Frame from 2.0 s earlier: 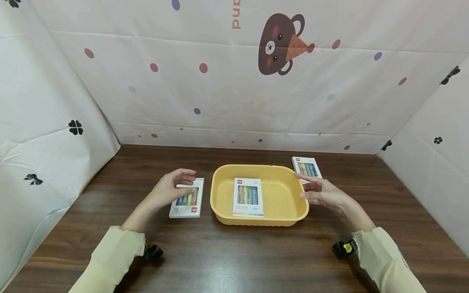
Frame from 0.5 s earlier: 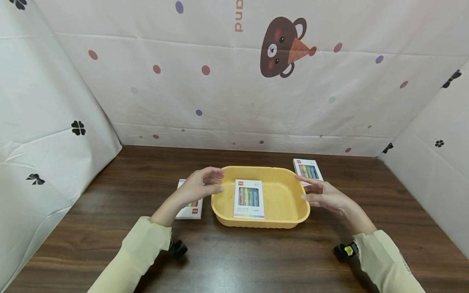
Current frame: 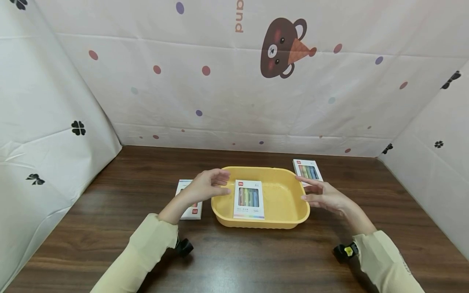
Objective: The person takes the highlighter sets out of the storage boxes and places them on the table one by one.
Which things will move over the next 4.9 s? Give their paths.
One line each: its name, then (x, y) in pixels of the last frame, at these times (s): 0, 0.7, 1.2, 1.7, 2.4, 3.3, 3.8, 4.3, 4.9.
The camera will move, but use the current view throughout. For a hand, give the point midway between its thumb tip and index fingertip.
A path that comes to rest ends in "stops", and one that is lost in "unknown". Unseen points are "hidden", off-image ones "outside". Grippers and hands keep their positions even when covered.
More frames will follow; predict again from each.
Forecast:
left hand: (232, 184) (242, 189) (245, 194) (244, 192) (243, 194) (245, 187) (246, 190) (247, 194) (247, 198)

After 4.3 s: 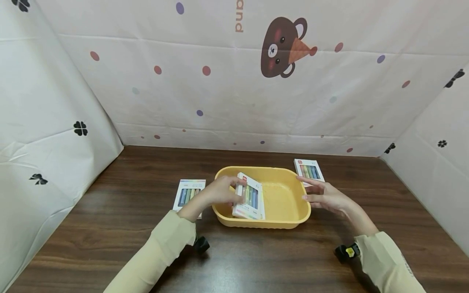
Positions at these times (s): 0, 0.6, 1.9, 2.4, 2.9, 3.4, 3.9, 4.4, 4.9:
white highlighter box with red logo: (249, 197) (249, 196) (253, 189) (258, 200) (262, 220) (265, 240) (265, 254) (264, 266) (263, 266)
left hand: (247, 194) (247, 198) (246, 190) (250, 201) (252, 222) (254, 243) (253, 260) (253, 270) (253, 270)

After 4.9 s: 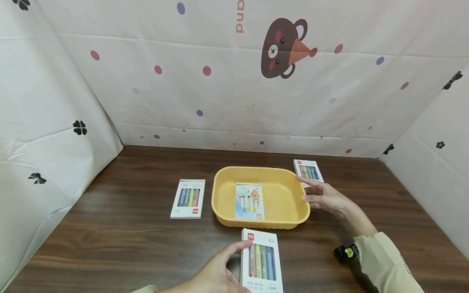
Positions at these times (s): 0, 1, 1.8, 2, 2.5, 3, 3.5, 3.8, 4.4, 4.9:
left hand: (253, 270) (253, 272) (250, 274) (248, 270) (241, 255) (231, 233) (220, 213) (217, 204) (219, 197) (222, 195)

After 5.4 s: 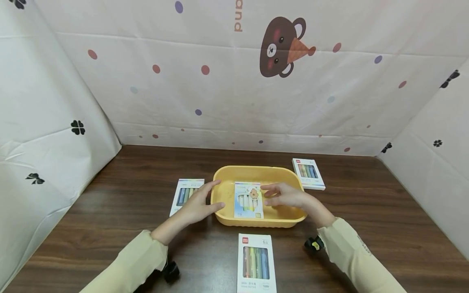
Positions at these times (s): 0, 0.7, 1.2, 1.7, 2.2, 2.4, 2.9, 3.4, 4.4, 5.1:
blue cartoon highlighter box: (248, 200) (247, 201) (241, 201) (236, 200) (235, 198) (235, 198) (235, 196) (236, 196) (254, 193) (261, 186)
right hand: (265, 197) (260, 199) (254, 202) (248, 202) (247, 200) (247, 199) (244, 199) (243, 201) (266, 195) (275, 189)

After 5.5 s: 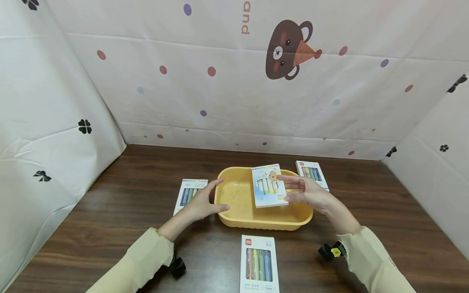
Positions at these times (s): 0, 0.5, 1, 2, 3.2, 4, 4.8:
blue cartoon highlighter box: (269, 186) (274, 181) (278, 174) (279, 162) (280, 151) (272, 152) (266, 156)
right hand: (283, 189) (288, 185) (292, 179) (294, 165) (295, 155) (285, 154) (278, 160)

